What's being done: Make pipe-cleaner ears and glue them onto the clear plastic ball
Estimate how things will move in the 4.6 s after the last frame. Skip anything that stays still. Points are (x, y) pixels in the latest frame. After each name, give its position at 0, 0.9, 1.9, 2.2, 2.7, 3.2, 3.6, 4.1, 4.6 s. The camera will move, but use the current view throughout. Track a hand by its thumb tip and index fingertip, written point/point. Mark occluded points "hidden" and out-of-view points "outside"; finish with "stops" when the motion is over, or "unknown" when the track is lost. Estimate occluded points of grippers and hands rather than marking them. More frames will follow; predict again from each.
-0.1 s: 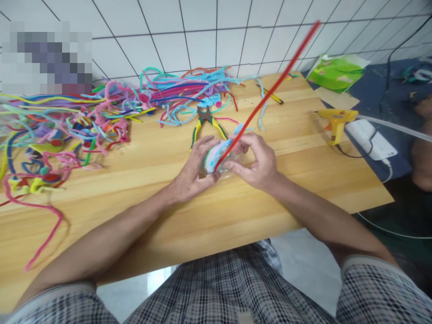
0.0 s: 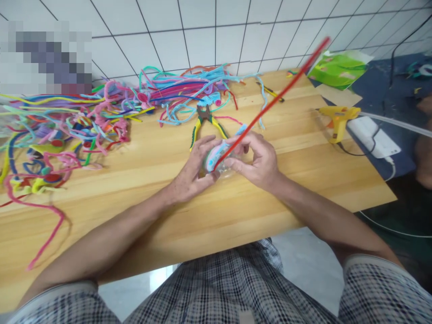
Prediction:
clear plastic ball with blue pipe-cleaner ears: (223, 157) (221, 165) (221, 166) (221, 168) (220, 171) (219, 176) (220, 176) (220, 177) (220, 179)
long red pipe cleaner: (271, 104) (304, 129) (297, 130) (293, 127) (290, 128) (278, 136) (270, 140) (266, 142) (264, 142)
left hand: (221, 176)/(223, 143) (222, 177)/(227, 149) (217, 173)/(227, 151) (224, 183)/(230, 153) (221, 160)/(225, 152) (221, 172)/(220, 159) (221, 171)/(221, 158) (220, 164)/(225, 160) (223, 167)/(225, 163)
right hand: (220, 163)/(224, 146) (224, 156)/(227, 157) (224, 156)/(228, 156) (225, 157)/(230, 156) (224, 162)/(227, 161) (226, 162)/(227, 160) (226, 162)/(231, 160) stops

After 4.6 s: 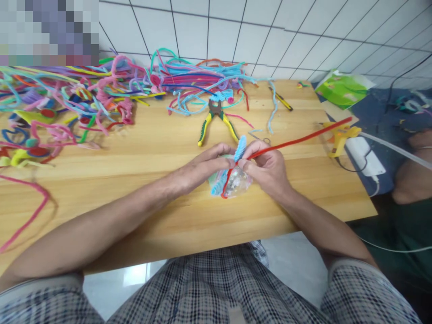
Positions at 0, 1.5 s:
long red pipe cleaner: (281, 146) (245, 152)
left hand: (238, 165)/(236, 161) (237, 153)/(242, 146)
right hand: (237, 163)/(243, 162) (233, 162)/(230, 146)

